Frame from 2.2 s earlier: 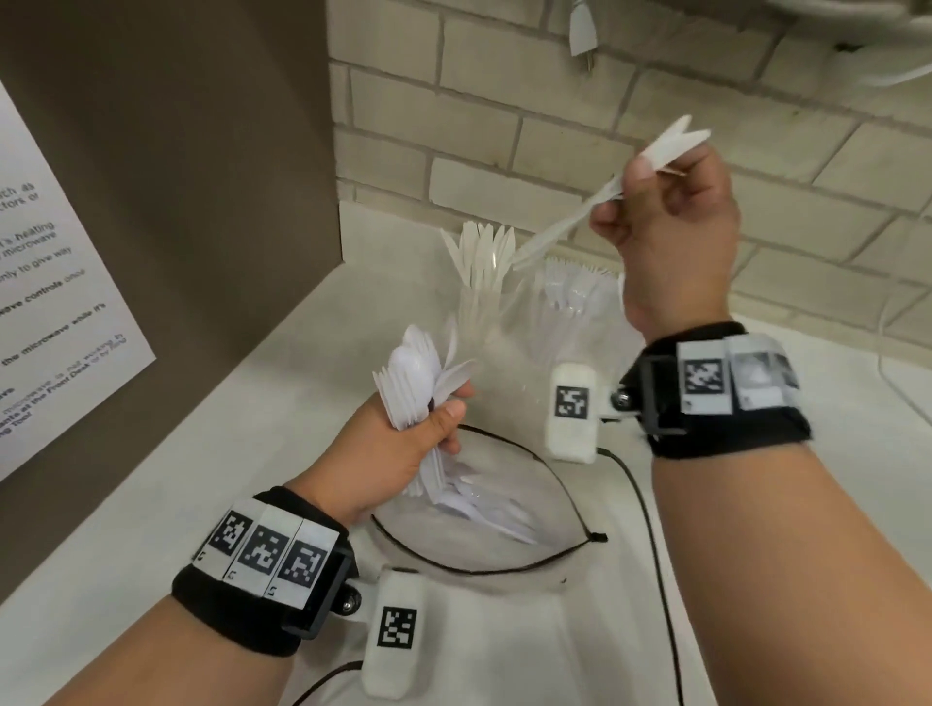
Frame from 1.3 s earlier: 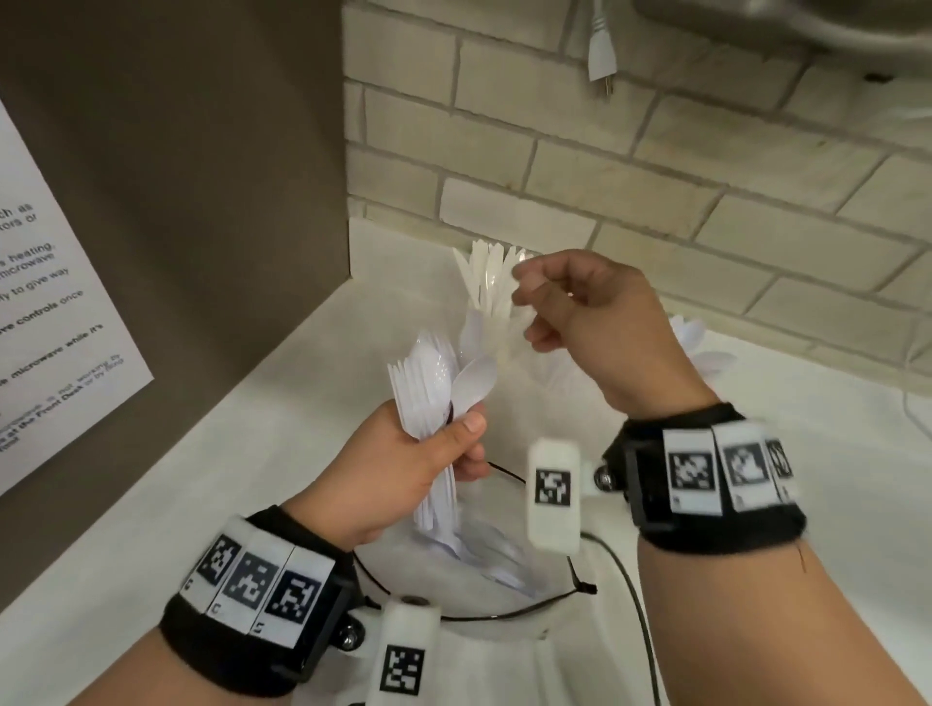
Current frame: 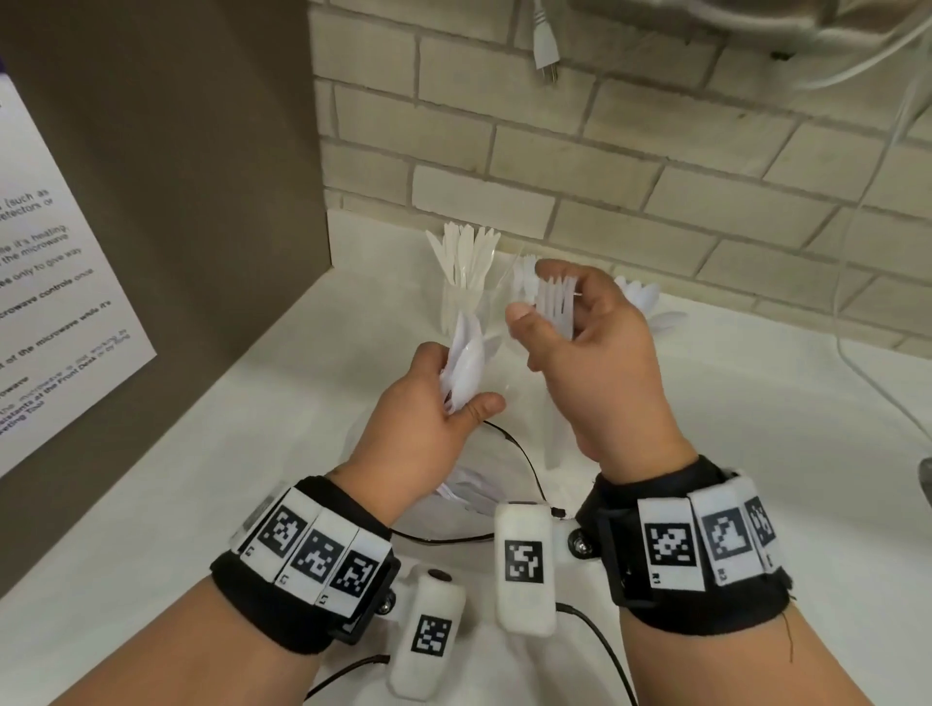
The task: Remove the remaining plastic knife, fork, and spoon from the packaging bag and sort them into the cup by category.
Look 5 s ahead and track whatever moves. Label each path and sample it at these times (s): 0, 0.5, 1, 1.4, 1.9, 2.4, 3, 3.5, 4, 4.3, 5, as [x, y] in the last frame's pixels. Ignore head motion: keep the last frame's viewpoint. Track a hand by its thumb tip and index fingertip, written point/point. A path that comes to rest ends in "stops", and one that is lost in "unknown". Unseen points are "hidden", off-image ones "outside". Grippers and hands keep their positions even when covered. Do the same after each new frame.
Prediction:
clear bag with black zipper: [459, 492] [459, 492] [459, 492] [459, 492] [459, 492] [459, 492] [459, 492] [459, 492] [459, 492] [459, 492] [493, 486]
bunch of white plastic spoons: [460, 381] [468, 390] [471, 398] [434, 393] [415, 380] [423, 377] [452, 407] [484, 397] [497, 395] [510, 396] [643, 293]
bunch of white plastic forks: [555, 342] [550, 377] [549, 359] [624, 230] hidden hidden hidden hidden hidden hidden hidden
left hand: [500, 391]/[460, 370] [498, 401]/[459, 357] [491, 401]/[464, 374] [470, 375]/[462, 398] [452, 352]/[452, 379] [449, 351]/[470, 373] [480, 366]/[512, 381] [509, 393]/[509, 376] [512, 424]/[500, 414] [524, 418]/[513, 421] [462, 463]/[493, 420]
right hand: [518, 302]/[534, 270] [503, 324]/[507, 337] [532, 314]/[531, 324] [652, 175]/[647, 160] [561, 251]/[564, 228] [551, 239]/[538, 223] [506, 323]/[511, 309] [539, 318]/[512, 323] [501, 360]/[509, 301] [492, 357]/[511, 354] [645, 268]/[660, 263]

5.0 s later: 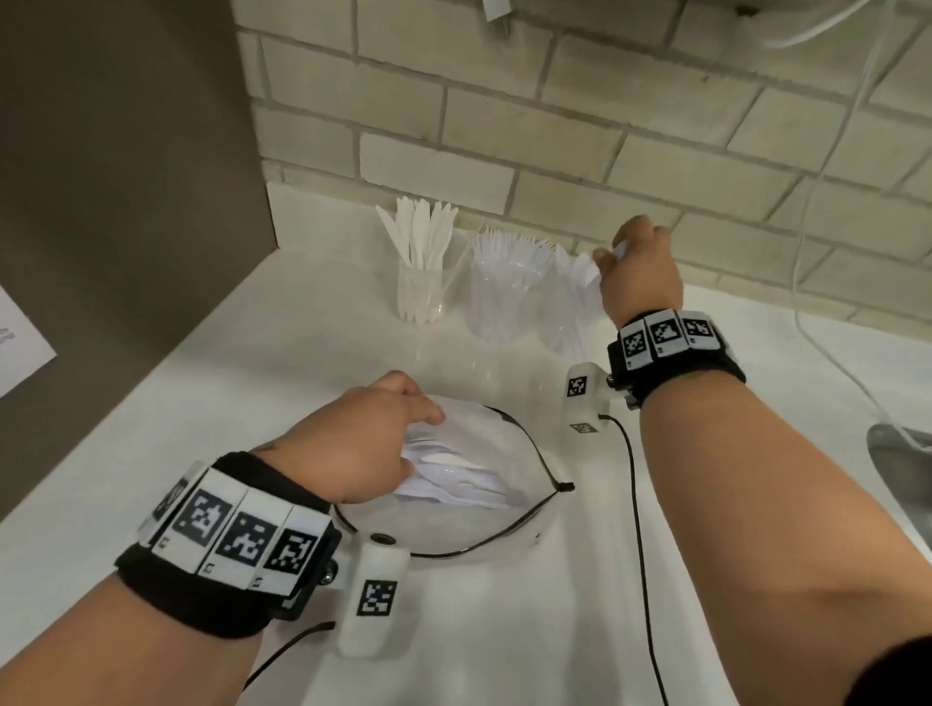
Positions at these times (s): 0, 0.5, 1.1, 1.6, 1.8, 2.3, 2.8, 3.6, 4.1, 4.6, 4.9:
clear bag with black zipper: [451, 480] [453, 481] [448, 484] [452, 489] [451, 493] [435, 492] [444, 503] stops
bundle of plastic cutlery, mostly spoons: [451, 476] [451, 476] [448, 483] [436, 487] [439, 488] [493, 465] [547, 316] [464, 377] [465, 367] [392, 333] [400, 340]
few white plastic knives: hidden hidden hidden hidden hidden hidden hidden [455, 297] [443, 336] [414, 322] [422, 340]
left hand: [416, 459]/[450, 411] [420, 460]/[456, 407] [398, 488]/[424, 459] [383, 510]/[425, 431] [380, 516]/[426, 434] [359, 500]/[414, 425] [437, 365]/[504, 416] [514, 401]/[494, 358] [510, 379]/[515, 382] [415, 342]/[381, 329] [422, 364]/[387, 345]
right hand: [607, 244]/[623, 239] [589, 255]/[601, 237] [464, 509]/[471, 459] [459, 518]/[455, 480] [461, 512]/[454, 484] [454, 482]/[460, 485] [494, 286]/[512, 286] [413, 415]/[425, 426] [401, 474]/[384, 435] [420, 304]/[470, 282] [451, 285]/[456, 295]

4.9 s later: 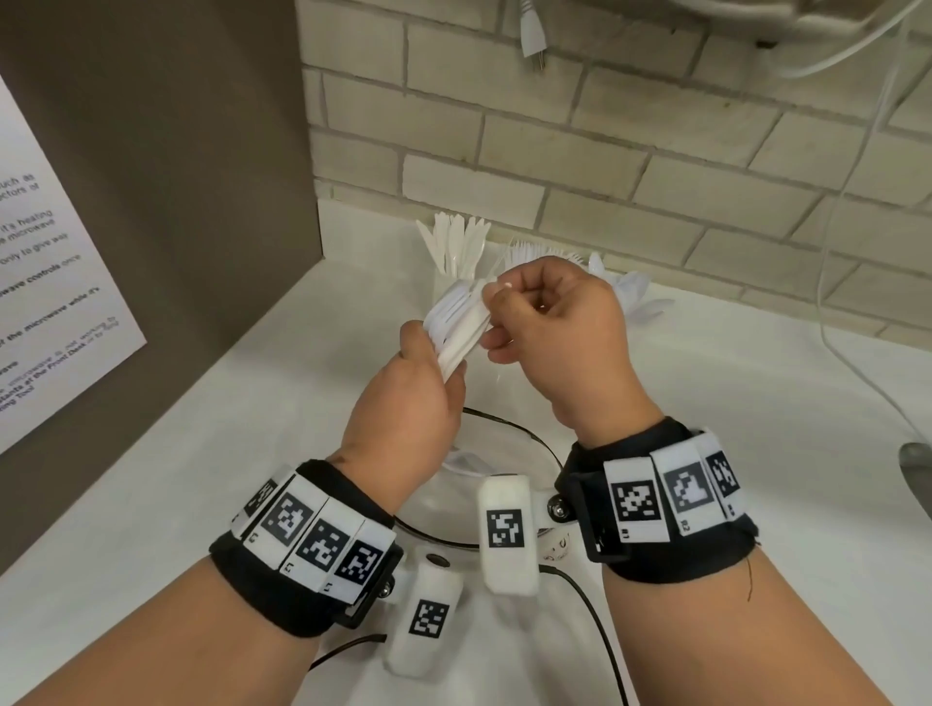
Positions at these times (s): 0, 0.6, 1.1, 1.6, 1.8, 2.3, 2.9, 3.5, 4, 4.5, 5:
bundle of plastic cutlery, mostly spoons: [443, 335] [443, 339] [434, 365] [407, 369] [411, 363] [424, 370] [461, 399] [448, 408] [451, 410] [448, 412] [454, 421]
few white plastic knives: [463, 335] [489, 324] [581, 251] [492, 215] [468, 242] hidden hidden hidden hidden hidden hidden
few white plastic forks: hidden hidden hidden hidden hidden hidden [503, 366] [543, 341] [490, 399] [500, 378] [497, 407]
left hand: [461, 357]/[429, 340] [459, 364]/[433, 337] [454, 370]/[436, 363] [430, 362]/[430, 366] [433, 360]/[434, 360] [453, 367]/[461, 367] [505, 397]/[500, 419] [492, 396]/[525, 393] [496, 393]/[524, 408] [492, 387]/[524, 416] [500, 404]/[531, 434]
right hand: [492, 285]/[496, 294] [509, 279]/[505, 286] [599, 214]/[595, 215] [493, 186]/[496, 191] [458, 242]/[480, 233] [496, 232]/[483, 218] [488, 352]/[477, 335] [572, 264]/[559, 265] [491, 327]/[486, 311] [514, 305]/[501, 290] [486, 339]/[475, 323]

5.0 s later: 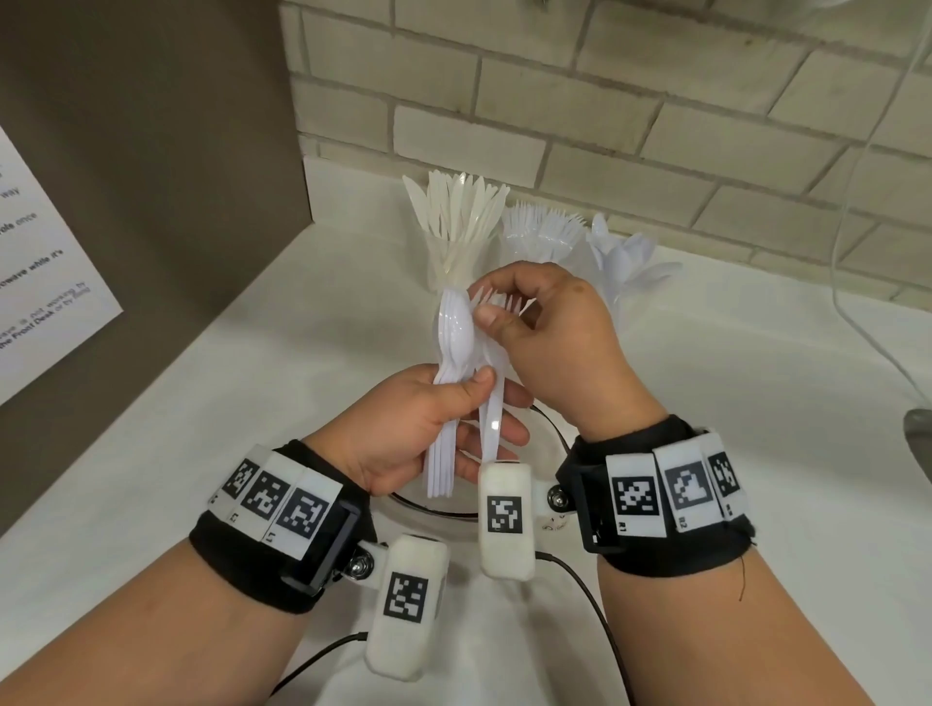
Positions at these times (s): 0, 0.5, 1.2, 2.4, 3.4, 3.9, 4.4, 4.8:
clear bag with black zipper: [466, 469] [466, 469] [466, 469] [466, 469] [466, 469] [466, 469] [466, 469] [492, 436]
bundle of plastic cutlery, mostly spoons: [449, 390] [439, 377] [435, 360] [468, 365] [485, 369] [489, 360] [608, 285] [679, 209]
few white plastic forks: [494, 376] [496, 356] [553, 226] hidden hidden hidden hidden hidden
left hand: [497, 372]/[530, 403] [492, 367]/[520, 381] [462, 350]/[481, 367] [525, 394]/[500, 384] [525, 380]/[532, 395] [512, 368]/[502, 380] [476, 419]/[462, 422] [469, 464]/[492, 358]
right hand: [482, 303]/[471, 286] [521, 268]/[516, 263] [592, 171]/[573, 169] [485, 323]/[483, 267] [491, 294]/[493, 304] [492, 286]/[493, 299] [642, 216]/[640, 219] [737, 146]/[741, 144]

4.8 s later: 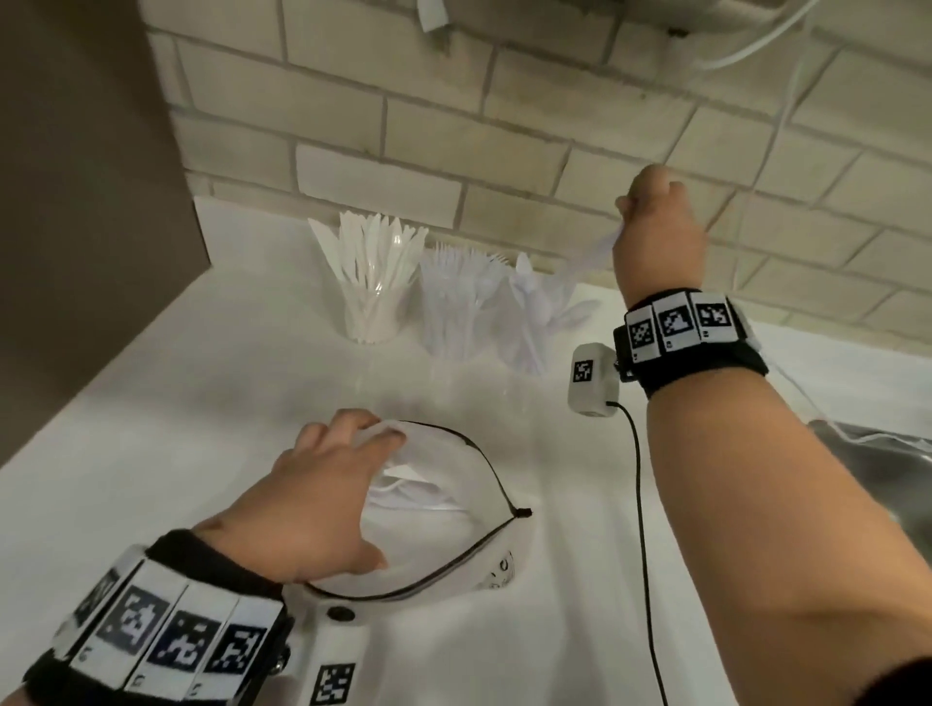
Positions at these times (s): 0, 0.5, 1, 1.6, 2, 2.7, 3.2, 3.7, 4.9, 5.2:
clear bag with black zipper: [419, 512] [422, 514] [401, 518] [410, 484] [406, 486] [408, 493] [389, 482] [381, 491] [408, 495] [398, 510]
bundle of plastic cutlery, mostly spoons: [594, 255] [541, 308] hidden hidden hidden hidden hidden hidden hidden hidden
bundle of plastic cutlery, mostly knives: [411, 492] [411, 492] [411, 492] [406, 484] [394, 499] [397, 498] [418, 480] [414, 491] [455, 403] [453, 429]
left hand: [394, 552]/[415, 422] [400, 556]/[411, 426] [382, 508]/[393, 461] [333, 514]/[373, 445] [329, 513]/[372, 419] [325, 493]/[385, 416] [305, 505]/[351, 423] [290, 475]/[348, 438] [381, 411]/[386, 389] [361, 529]/[377, 456]
right hand: [642, 196]/[645, 193] [567, 275]/[569, 277] [425, 479]/[400, 478] [415, 512]/[431, 463] [411, 525]/[418, 495] [413, 520]/[411, 497] [417, 520]/[411, 470] [415, 520]/[408, 494] [409, 416]/[413, 408] [410, 454]/[417, 438]

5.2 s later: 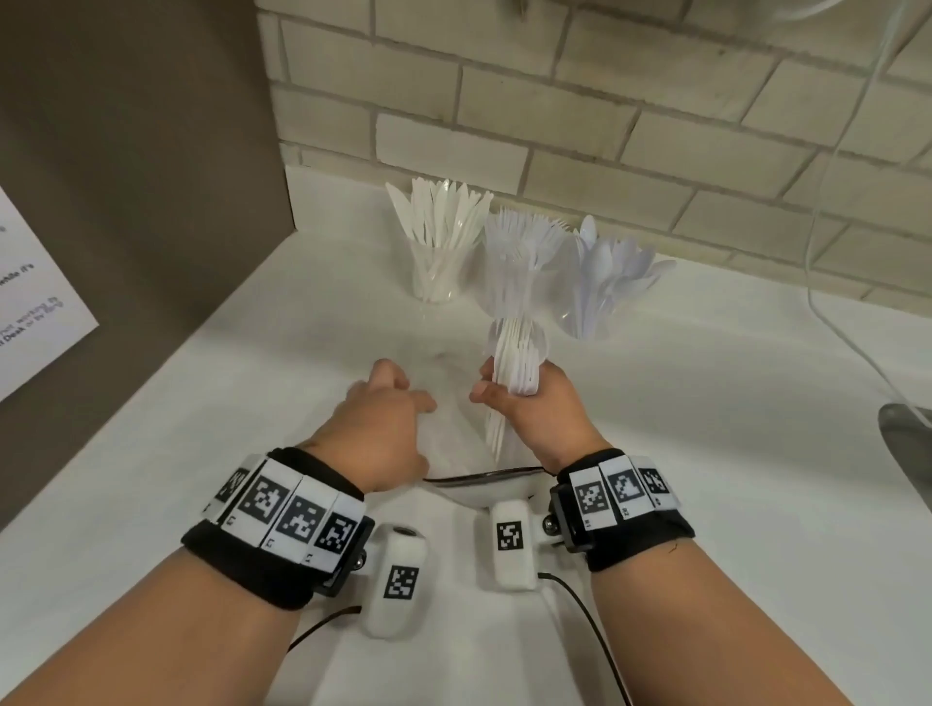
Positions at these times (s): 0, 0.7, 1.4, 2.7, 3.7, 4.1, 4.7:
clear bag with black zipper: [463, 437] [452, 455] stops
bundle of plastic cutlery, mostly knives: [514, 371] [557, 324] [440, 369] [441, 367] [492, 326] [476, 307] [513, 252]
small bunch of plastic forks and spoons: hidden hidden hidden [424, 340] [427, 377] [407, 379] [386, 395]
left hand: [429, 453]/[444, 394] [458, 365]/[455, 373] [499, 359]/[485, 363] [482, 344]/[480, 336] [445, 350]/[476, 358] [417, 337]/[438, 343] [402, 357]/[418, 376]
right hand: [475, 391]/[481, 376] [517, 303]/[534, 295] [409, 414]/[404, 423] [439, 295]/[448, 307] [512, 242]/[513, 260] [471, 252]/[474, 260] [517, 197]/[514, 237]

